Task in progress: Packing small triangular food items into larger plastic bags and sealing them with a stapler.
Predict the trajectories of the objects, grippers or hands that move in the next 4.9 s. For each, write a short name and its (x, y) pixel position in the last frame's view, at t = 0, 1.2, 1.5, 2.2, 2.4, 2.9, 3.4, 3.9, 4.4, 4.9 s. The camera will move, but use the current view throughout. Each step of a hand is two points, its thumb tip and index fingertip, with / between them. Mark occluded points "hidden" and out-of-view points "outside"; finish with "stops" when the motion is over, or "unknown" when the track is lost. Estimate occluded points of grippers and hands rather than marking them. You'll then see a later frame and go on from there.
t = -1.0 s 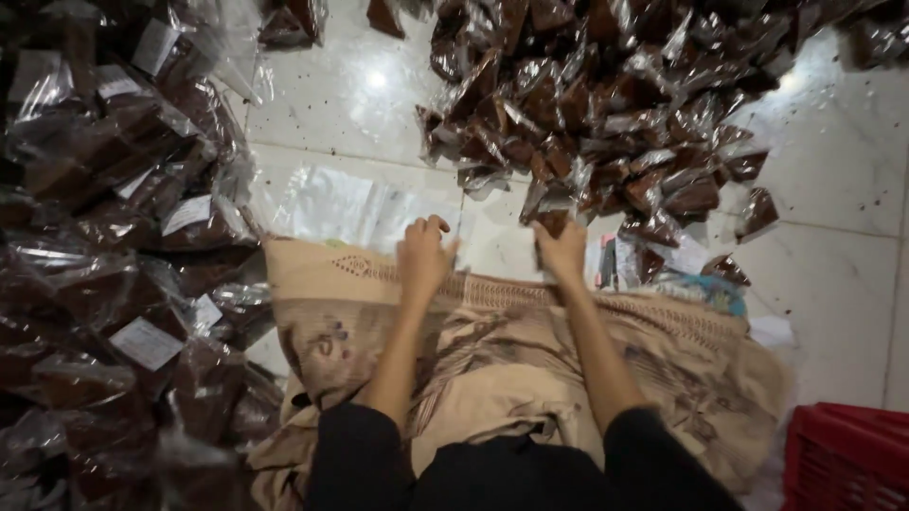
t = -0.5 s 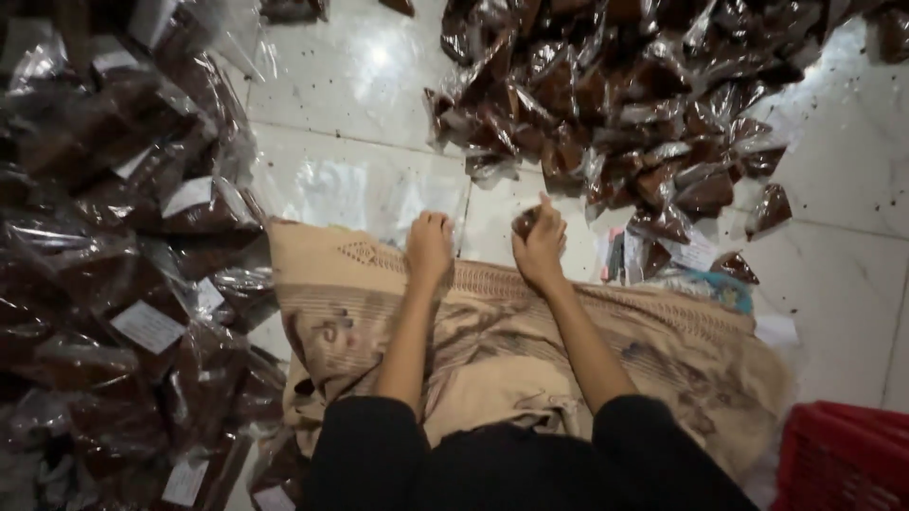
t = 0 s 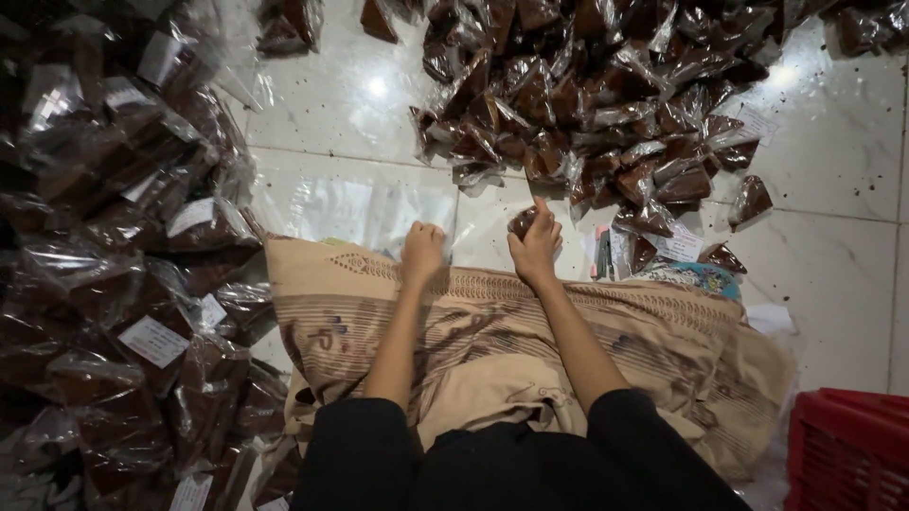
clear plastic bag: (409, 216) (412, 216) (410, 211) (412, 212) (406, 210) (389, 201) (404, 211) (426, 210) stops
left hand: (439, 232)/(439, 241) (458, 242)/(446, 243) (440, 230)/(437, 236) (447, 220)/(430, 226) (438, 236)/(436, 231) (441, 195)/(422, 219) (465, 244)/(455, 246) (475, 247)/(469, 249) (466, 246)/(463, 245) (469, 263)/(459, 255)
right hand: (510, 237)/(534, 198) (513, 237)/(535, 200) (514, 234)/(535, 197) (514, 236)/(534, 199) (515, 235)/(535, 199) (516, 235)/(536, 199) (509, 217)/(524, 198) (509, 236)/(531, 199) (503, 233)/(538, 197) (510, 231)/(540, 195)

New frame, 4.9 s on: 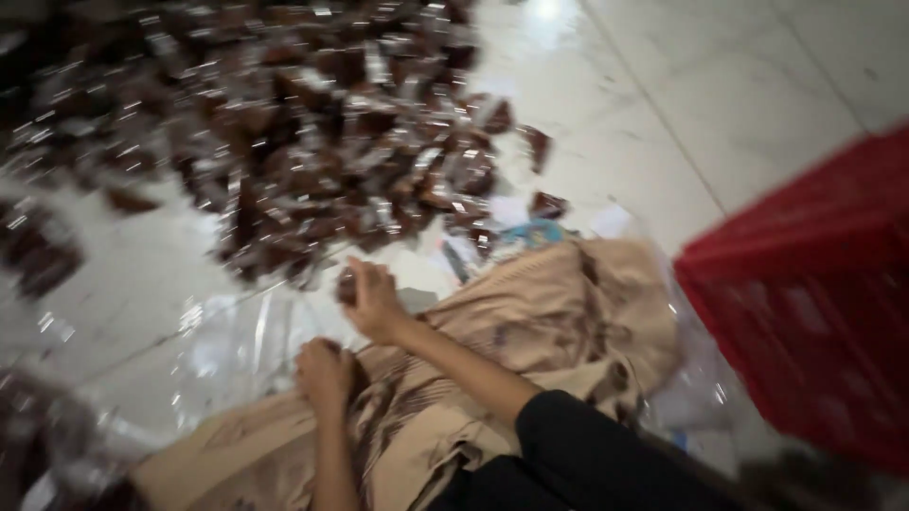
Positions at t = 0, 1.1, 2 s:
wrapped brown triangular food piece: (348, 287) (310, 334) (293, 359)
clear plastic bag: (270, 338) (257, 343) (243, 352)
wrapped brown triangular food piece: hidden (370, 212) (372, 245)
left hand: (344, 352)/(332, 351) (337, 349)/(333, 349) (323, 291)/(302, 275)
right hand: (351, 307)/(352, 261) (316, 333)/(316, 318) (371, 270)/(386, 231)

